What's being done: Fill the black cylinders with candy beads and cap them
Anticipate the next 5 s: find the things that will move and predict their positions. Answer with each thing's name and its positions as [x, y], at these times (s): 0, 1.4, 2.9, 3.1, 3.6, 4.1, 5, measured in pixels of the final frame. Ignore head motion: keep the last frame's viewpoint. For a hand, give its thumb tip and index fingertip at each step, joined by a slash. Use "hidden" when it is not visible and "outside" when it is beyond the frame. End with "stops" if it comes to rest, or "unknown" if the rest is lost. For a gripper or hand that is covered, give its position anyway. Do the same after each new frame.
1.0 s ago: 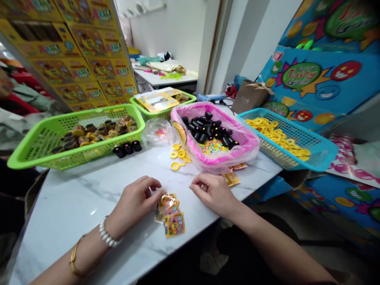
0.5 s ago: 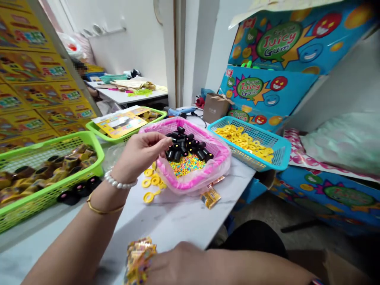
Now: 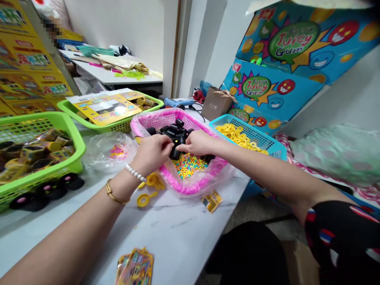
black cylinder with yellow dot: hidden [181, 153] [178, 153] [179, 154] [174, 147] [175, 142] [180, 147]
black cylinder with pink dot: hidden hidden hidden hidden hidden [182, 170] [193, 152]
left hand: [173, 145]/[173, 146] [181, 156]/[186, 150] [175, 157]/[181, 151] [176, 158]/[182, 153] [177, 152]/[177, 143] [175, 149]/[177, 139] [177, 152]/[184, 143]
right hand: [177, 149]/[190, 154] [184, 159]/[182, 148] [194, 153]/[191, 153] [190, 155]/[188, 152] [183, 151]/[181, 152] [185, 170]/[176, 172] [194, 160]/[186, 152]

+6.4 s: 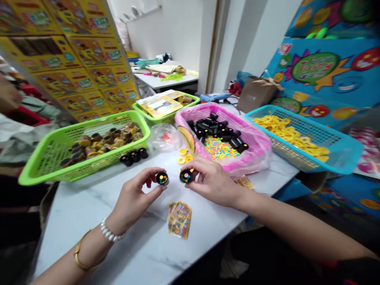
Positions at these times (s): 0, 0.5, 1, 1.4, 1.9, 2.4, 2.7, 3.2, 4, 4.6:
black cylinder with yellow dot: [161, 178] [143, 172] [135, 160] stops
black cylinder with pink dot: [186, 176] [153, 168] [144, 156] stops
black cylinder with yellow dot: hidden hidden hidden hidden hidden [207, 133] [210, 132] [206, 129] [204, 123] [205, 130]
left hand: [164, 186]/[164, 173] [144, 178]/[137, 169] [144, 177]/[141, 179] [181, 142]/[179, 144] [207, 143]/[202, 136] [202, 139]/[204, 134] [211, 141]/[214, 129] [207, 137]/[209, 131] [208, 129]/[205, 123] [206, 136]/[208, 129]
right hand: [189, 185]/[181, 174] [152, 175]/[151, 168] [147, 175]/[149, 160] [222, 128]/[217, 129] [223, 138]/[218, 134] [217, 146]/[211, 142] [218, 137]/[214, 131] [212, 150]/[210, 145] [212, 137]/[208, 138] [221, 143]/[213, 137]

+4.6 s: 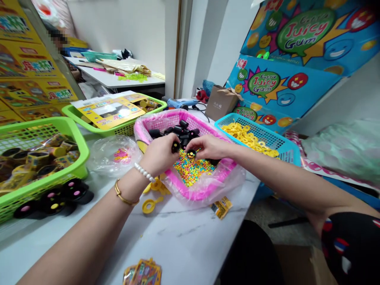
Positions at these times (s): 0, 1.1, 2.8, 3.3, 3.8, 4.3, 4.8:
black cylinder with yellow dot: [175, 146] [180, 153] [9, 273] [36, 240] stops
black cylinder with yellow dot: [191, 154] [185, 145] [196, 168] [188, 165] [167, 224] outside [134, 233]
left hand: [176, 153]/[178, 143] [181, 161]/[178, 153] [30, 275]/[7, 263] [36, 262]/[2, 275] outside outside/[128, 268] [145, 235]/[145, 212]
right hand: [195, 160]/[185, 153] [191, 146]/[181, 142] [200, 168]/[197, 161] [192, 166]/[184, 164] [172, 229]/[162, 210] [163, 266]/[140, 275] [195, 177]/[193, 180]

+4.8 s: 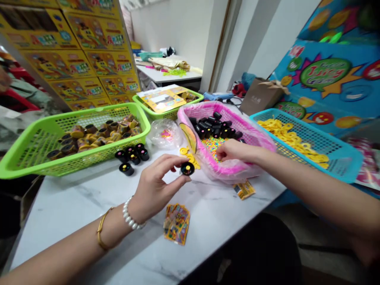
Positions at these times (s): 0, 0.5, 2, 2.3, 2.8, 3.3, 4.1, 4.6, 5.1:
black cylinder with yellow dot: [187, 168] [208, 145] [120, 186] [123, 170] [120, 167] [116, 162] stops
black cylinder with yellow dot: hidden hidden hidden hidden hidden [226, 144] [221, 139] [218, 139] [213, 135]
left hand: [189, 177]/[191, 162] [212, 149]/[214, 141] [113, 194]/[108, 186] [122, 177]/[112, 170] unknown
right hand: [223, 159]/[220, 161] [223, 138]/[218, 138] [238, 150]/[239, 140] [243, 152]/[238, 140] [244, 149]/[242, 144] [232, 150]/[225, 143] [222, 145]/[219, 137] [227, 135]/[221, 133] [221, 153]/[217, 156]

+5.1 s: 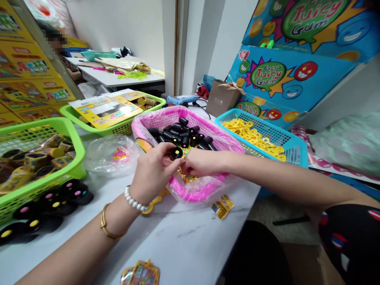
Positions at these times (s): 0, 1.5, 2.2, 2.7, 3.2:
black cylinder with yellow dot: [176, 153] [175, 156] [173, 162] hidden hidden
left hand: [180, 159]/[176, 149] [178, 163]/[181, 152] [177, 164]/[179, 158] unknown

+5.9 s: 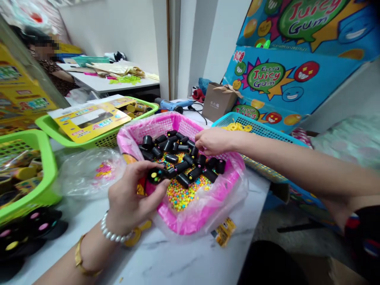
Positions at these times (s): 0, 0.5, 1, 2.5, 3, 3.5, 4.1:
black cylinder with yellow dot: [156, 176] [160, 180] [160, 178] [148, 228] [157, 229] [151, 224] [149, 231]
small pink cap: hidden hidden [197, 186] [188, 188] [187, 188] [164, 209] [155, 220]
left hand: [165, 184]/[157, 169] [170, 187]/[165, 173] [171, 185]/[164, 170] [163, 240]/[166, 209] [158, 239]/[165, 217] [156, 236]/[159, 210] [155, 237]/[158, 211]
right hand: [205, 154]/[201, 153] [200, 156]/[197, 156] [203, 184]/[192, 180] [192, 194]/[185, 189] [190, 193]/[185, 192] [168, 220]/[166, 207] [157, 226]/[154, 221]

